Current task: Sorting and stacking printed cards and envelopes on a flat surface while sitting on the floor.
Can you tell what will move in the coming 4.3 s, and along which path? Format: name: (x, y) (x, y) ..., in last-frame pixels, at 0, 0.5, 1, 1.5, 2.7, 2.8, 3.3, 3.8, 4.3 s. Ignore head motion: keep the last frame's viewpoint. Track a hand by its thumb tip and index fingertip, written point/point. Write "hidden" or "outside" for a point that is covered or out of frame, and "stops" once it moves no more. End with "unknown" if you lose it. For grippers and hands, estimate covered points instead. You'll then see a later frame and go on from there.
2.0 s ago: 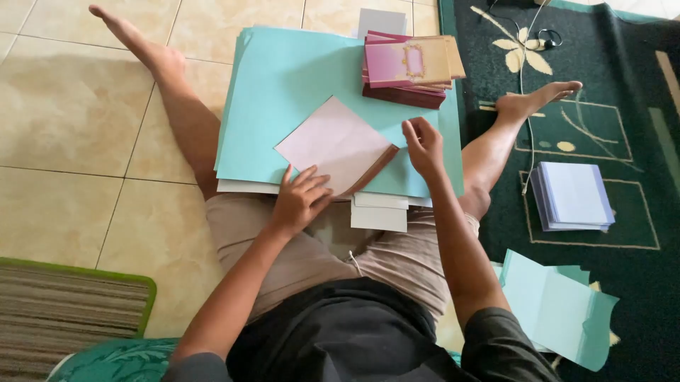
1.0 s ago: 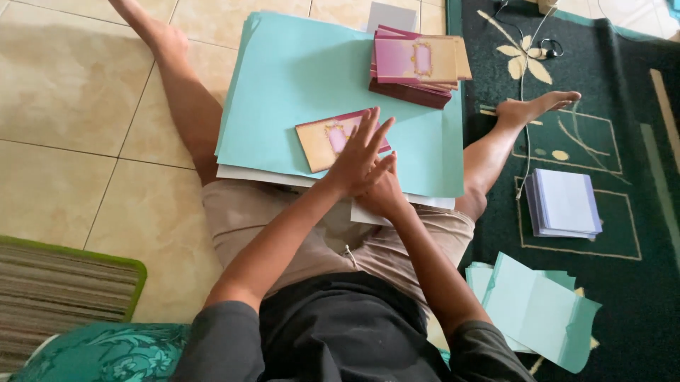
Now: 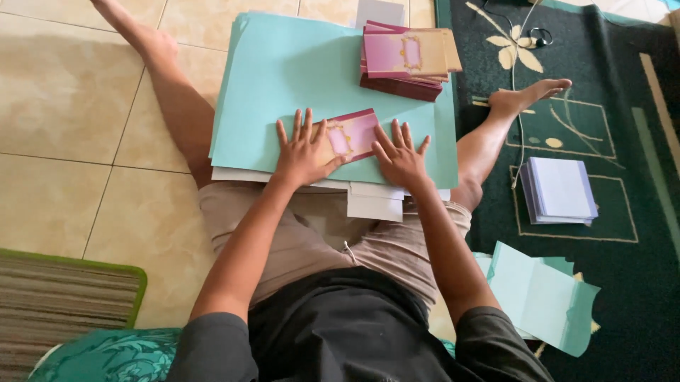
pink and gold folded card: (338, 139) (353, 160) (337, 182) (357, 172) (398, 92) (398, 94) (396, 104) (394, 121) hidden
stack of pink and gold cards: (407, 59) (407, 59) (407, 59) (407, 59) (404, 74) (405, 76) (403, 82) (409, 91) (420, 106)
left hand: (341, 161)/(323, 123) (335, 134)/(308, 111) (341, 131)/(313, 115) (335, 169)/(348, 152) (382, 70)/(371, 82) (383, 75)/(369, 80) (384, 92)/(364, 93) (384, 108)/(367, 80) (386, 131)/(372, 85)
right hand: (371, 146)/(374, 127) (341, 219)/(347, 209) (356, 176)/(354, 144) (395, 166)/(395, 162) (420, 90)/(448, 75) (420, 91)/(439, 86) (418, 97)/(433, 104) (421, 117)/(440, 90) (419, 140)/(452, 99)

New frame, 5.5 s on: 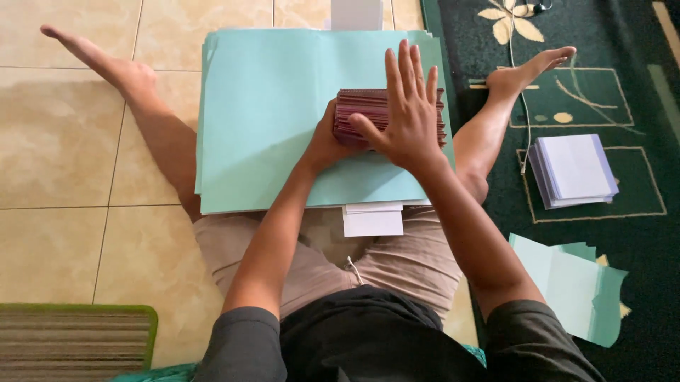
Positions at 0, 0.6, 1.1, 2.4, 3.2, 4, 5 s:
stack of pink and gold cards: (387, 117) (390, 119) (384, 119) (381, 118) (374, 122) (388, 161) (380, 132)
left hand: (368, 148)/(351, 99) (359, 131)/(352, 99) (365, 147)/(349, 100) (370, 147)/(346, 101) (363, 140)/(339, 108) (347, 172)/(331, 141) (368, 148)/(342, 107)
right hand: (350, 114)/(387, 53) (332, 135)/(354, 90) (394, 116)/(415, 80) (472, 124)/(438, 92) (395, 135)/(420, 106) (409, 207)/(469, 125) (419, 111)/(414, 127)

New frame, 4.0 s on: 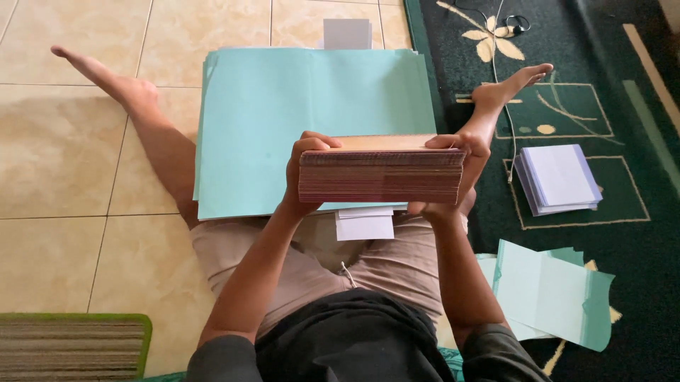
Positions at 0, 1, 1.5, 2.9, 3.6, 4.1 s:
stack of pink and gold cards: (380, 172) (373, 145) (374, 149) (341, 148) (335, 149) (336, 146)
left hand: (341, 182)/(325, 152) (361, 160)/(337, 121) (336, 120)/(338, 123) (354, 154)/(319, 123) (349, 155)/(319, 122) (346, 156)/(316, 123)
right hand: (401, 216)/(457, 137) (410, 125)/(406, 141) (406, 133)/(408, 147) (361, 205)/(364, 173) (359, 203)/(360, 172) (362, 199)/(366, 169)

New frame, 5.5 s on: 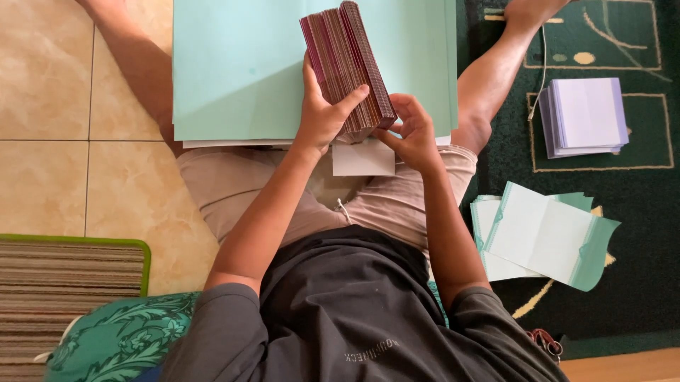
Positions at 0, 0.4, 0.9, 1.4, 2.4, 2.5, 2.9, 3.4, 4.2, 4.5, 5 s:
stack of pink and gold cards: (347, 71) (346, 72) (347, 72) (348, 71) (383, 78) (382, 77) (378, 74) (396, 60) (365, 140) (366, 142) (366, 120)
stack of pink and gold cards: hidden hidden hidden hidden (313, 88) (314, 89) (321, 78) (297, 65) (362, 90) (361, 86) (310, 67)
left hand: (363, 91)/(316, 42) (367, 97)/(316, 43) (369, 99)/(322, 43) (371, 97)/(321, 42) (328, 96)/(292, 65) (338, 97)/(299, 69) (344, 98)/(314, 69) (284, 83)/(282, 50) (329, 123)/(369, 71) (331, 122)/(363, 67) (292, 80)/(303, 38)
right hand: (375, 135)/(386, 101) (374, 136)/(383, 103) (375, 137)/(382, 101) (384, 116)/(381, 89) (401, 100)/(424, 82) (398, 103)/(423, 82) (387, 110)/(406, 82) (430, 104)/(434, 60) (408, 150)/(403, 139) (419, 144)/(399, 142) (415, 136)/(407, 122)

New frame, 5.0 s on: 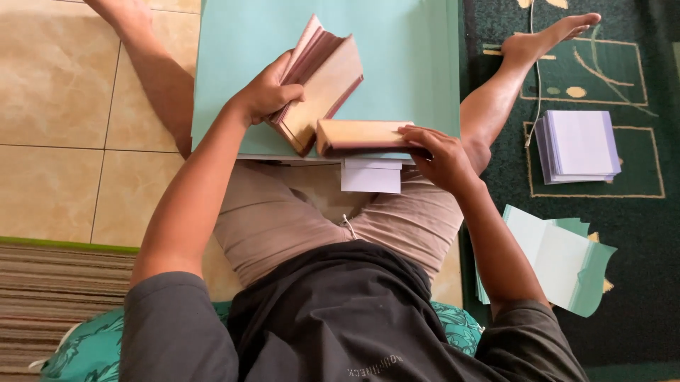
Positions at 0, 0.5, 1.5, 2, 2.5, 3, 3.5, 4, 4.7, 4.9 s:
stack of pink and gold cards: (368, 137) (399, 103) (413, 90) (421, 80) (358, 104) (370, 110) (439, 79) (437, 89) (387, 97) (389, 95)
stack of pink and gold cards: (317, 85) (301, 86) (318, 101) (322, 99) (319, 101) (327, 107) (346, 51) (312, 98) stops
left hand: (299, 96)/(311, 58) (292, 92)/(292, 70) (279, 121)/(293, 104) (295, 127)/(294, 90) (325, 128)/(315, 96) (336, 124)/(323, 95) (350, 78)/(361, 29) (390, 116)/(374, 79) (391, 102)/(360, 72) (381, 102)/(355, 63)
right hand: (414, 153)/(407, 140) (428, 137)/(438, 113) (437, 117)/(442, 120) (442, 122)/(446, 117) (377, 138)/(386, 129) (383, 138)/(385, 124) (450, 119)/(437, 113) (445, 127)/(430, 118) (378, 141)/(396, 118) (387, 142)/(395, 117)

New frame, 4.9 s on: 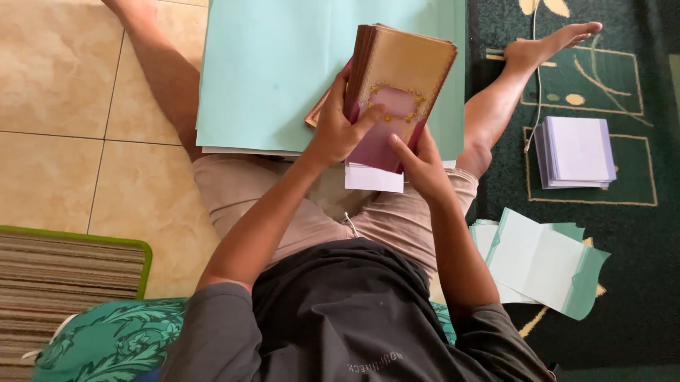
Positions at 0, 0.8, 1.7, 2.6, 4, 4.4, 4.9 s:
stack of pink and gold cards: (397, 98) (267, 95) (248, 84) (299, 72) (330, 78) (341, 83) (371, 98)
stack of pink and gold cards: (327, 104) (327, 104) (327, 104) (327, 104) (400, 94) (405, 95) (418, 100)
left hand: (391, 104)/(365, 65) (272, 116)/(241, 79) (241, 77)/(239, 72) (287, 91)/(319, 89) (342, 63)/(307, 52) (345, 69)/(323, 63) (386, 91)/(349, 79)
right hand: (394, 144)/(402, 120) (289, 133)/(301, 82) (307, 107)/(293, 88) (335, 105)/(343, 75) (376, 113)/(387, 123) (380, 113)/(386, 123) (381, 104)/(388, 122)

